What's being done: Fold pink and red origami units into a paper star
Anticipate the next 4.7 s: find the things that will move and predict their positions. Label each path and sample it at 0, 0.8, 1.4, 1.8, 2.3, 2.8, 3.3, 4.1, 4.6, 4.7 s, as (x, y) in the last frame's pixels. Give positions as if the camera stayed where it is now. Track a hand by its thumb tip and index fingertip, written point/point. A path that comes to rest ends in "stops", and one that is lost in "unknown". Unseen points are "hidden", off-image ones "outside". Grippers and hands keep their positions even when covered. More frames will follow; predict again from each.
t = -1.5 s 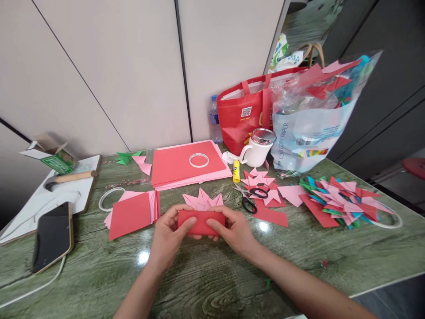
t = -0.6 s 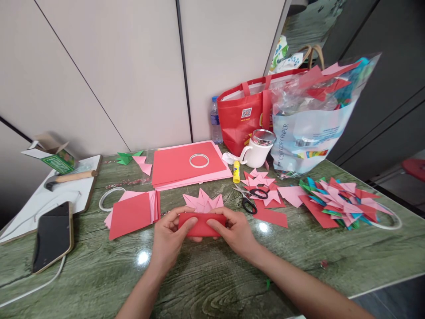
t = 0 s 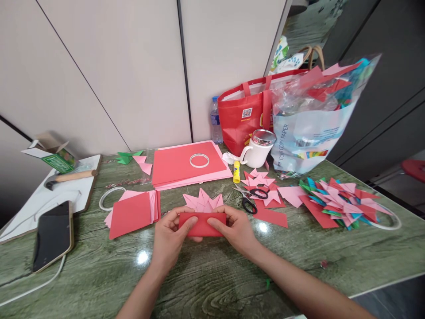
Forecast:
red origami paper square: (203, 224) (203, 226) (206, 232) (206, 227) (206, 226) (206, 227) (207, 229) (211, 270) (209, 270) (197, 262)
left hand: (197, 218)/(193, 212) (198, 219)/(194, 213) (202, 227)/(200, 247) (203, 225)/(206, 242) (200, 223)/(200, 241) (200, 224)/(194, 244) (205, 226)/(203, 235) (207, 240)/(197, 258) (205, 240)/(181, 257) (195, 230)/(178, 253)
right hand: (209, 221)/(212, 222) (208, 220)/(212, 224) (206, 228)/(208, 217) (206, 234)/(204, 226) (212, 219)/(218, 219) (220, 206)/(224, 218) (208, 221)/(214, 227) (203, 245)/(224, 255) (201, 251)/(226, 257) (203, 246)/(225, 256)

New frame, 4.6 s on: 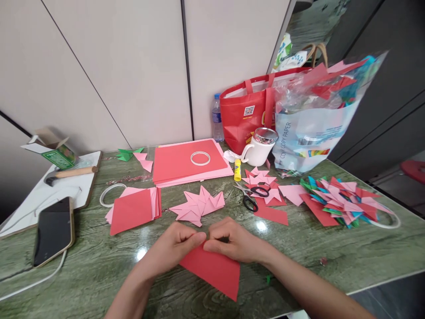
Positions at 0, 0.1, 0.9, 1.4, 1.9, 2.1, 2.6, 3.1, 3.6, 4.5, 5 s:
red origami paper square: (211, 266) (199, 258) (200, 218) (207, 218) (208, 220) (209, 220) (208, 219) (207, 223) stops
left hand: (207, 236)/(183, 253) (197, 226)/(179, 249) (189, 214)/(189, 194) (197, 226)/(194, 201) (206, 222)/(198, 210) (210, 227)/(203, 208) (206, 220)/(202, 208) (204, 219)/(202, 212) (204, 219)/(199, 214) (203, 218)/(200, 216) (204, 219)/(201, 218)
right hand: (203, 247)/(227, 253) (204, 242)/(226, 252) (208, 220)/(207, 217) (218, 211)/(209, 206) (205, 230)/(211, 217) (209, 224)/(211, 218) (208, 223)/(212, 221) (212, 217)/(215, 222) (212, 218)/(214, 224) (207, 225)/(209, 217) (208, 223)/(209, 218)

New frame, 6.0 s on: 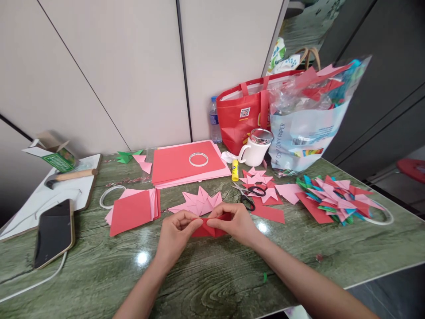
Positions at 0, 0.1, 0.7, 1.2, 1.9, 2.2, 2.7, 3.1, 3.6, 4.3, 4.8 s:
red origami paper square: (205, 228) (208, 230) (208, 232) (209, 228) (206, 223) (204, 217) (204, 221) (205, 221) (198, 211) (207, 242) (203, 243)
left hand: (205, 222)/(202, 224) (208, 225)/(205, 227) (206, 222)/(201, 235) (207, 223)/(202, 235) (201, 216)/(200, 221) (204, 220)/(204, 214) (198, 215)/(199, 216) (195, 213)/(185, 203) (184, 209)/(179, 204) (202, 219)/(206, 222) (199, 216)/(202, 222)
right hand: (206, 222)/(210, 223) (206, 222)/(210, 223) (206, 223)/(209, 220) (212, 235)/(207, 229) (204, 239)/(202, 217) (207, 228)/(204, 211) (217, 206)/(208, 204) (212, 215)/(207, 213) (207, 234)/(196, 219) (209, 217)/(205, 214) (205, 223)/(200, 216)

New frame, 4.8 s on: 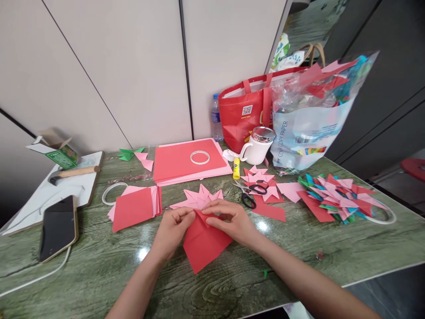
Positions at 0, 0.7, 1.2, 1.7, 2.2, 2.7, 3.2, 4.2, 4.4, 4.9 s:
red origami paper square: (205, 239) (205, 243) (207, 245) (209, 245) (210, 245) (211, 245) (212, 248) (206, 239) (206, 231) (212, 230)
left hand: (201, 212)/(203, 218) (200, 214)/(206, 212) (200, 214)/(207, 211) (206, 217)/(210, 216) (207, 216)/(207, 220) (206, 214)/(198, 231) (208, 221)/(205, 236) (195, 210)/(194, 225) (194, 207)/(193, 222) (204, 213)/(204, 225)
right hand: (207, 220)/(202, 213) (207, 221)/(210, 219) (209, 227)/(213, 221) (209, 228)/(214, 221) (210, 226)/(214, 220) (209, 227)/(209, 219) (208, 228)/(213, 227) (209, 212)/(213, 217) (210, 209)/(214, 206) (212, 209)/(211, 205)

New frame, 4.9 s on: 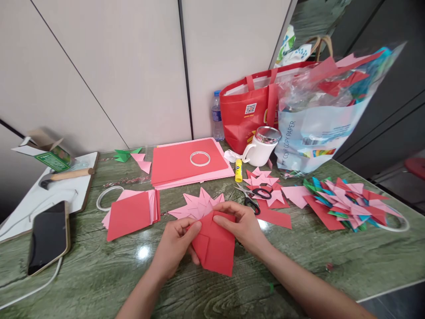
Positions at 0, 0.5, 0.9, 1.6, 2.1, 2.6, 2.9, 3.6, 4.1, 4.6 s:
red origami paper square: (214, 243) (212, 255) (211, 250) (211, 256) (206, 242) (204, 242) (204, 243) (211, 222) (213, 211) (215, 207)
left hand: (206, 224)/(206, 236) (207, 230)/(201, 237) (201, 222)/(195, 231) (199, 223)/(196, 230) (198, 219)/(200, 224) (198, 220)/(201, 217) (199, 220)/(203, 217) (202, 236)/(203, 214) (204, 232)/(208, 227) (206, 228)/(205, 219)
right hand: (214, 219)/(213, 213) (211, 230)/(209, 223) (212, 224)/(212, 221) (214, 227)/(210, 224) (211, 226)/(212, 223) (209, 230)/(215, 222) (209, 230)/(210, 222) (224, 233)/(218, 235) (215, 234)/(215, 230) (213, 225)/(220, 227)

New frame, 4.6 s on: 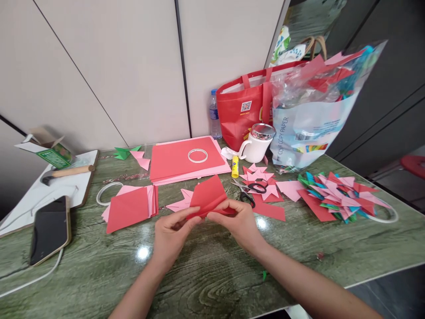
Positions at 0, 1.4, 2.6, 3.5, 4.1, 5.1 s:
left hand: (200, 218)/(199, 209) (199, 216)/(197, 210) (197, 215)/(194, 209) (197, 214)/(191, 200) (201, 215)/(198, 207) (199, 214)/(198, 208)
right hand: (207, 215)/(214, 217) (205, 216)/(210, 217) (207, 209)/(213, 213) (204, 218)/(218, 194) (205, 217)/(214, 191) (207, 208)/(220, 213)

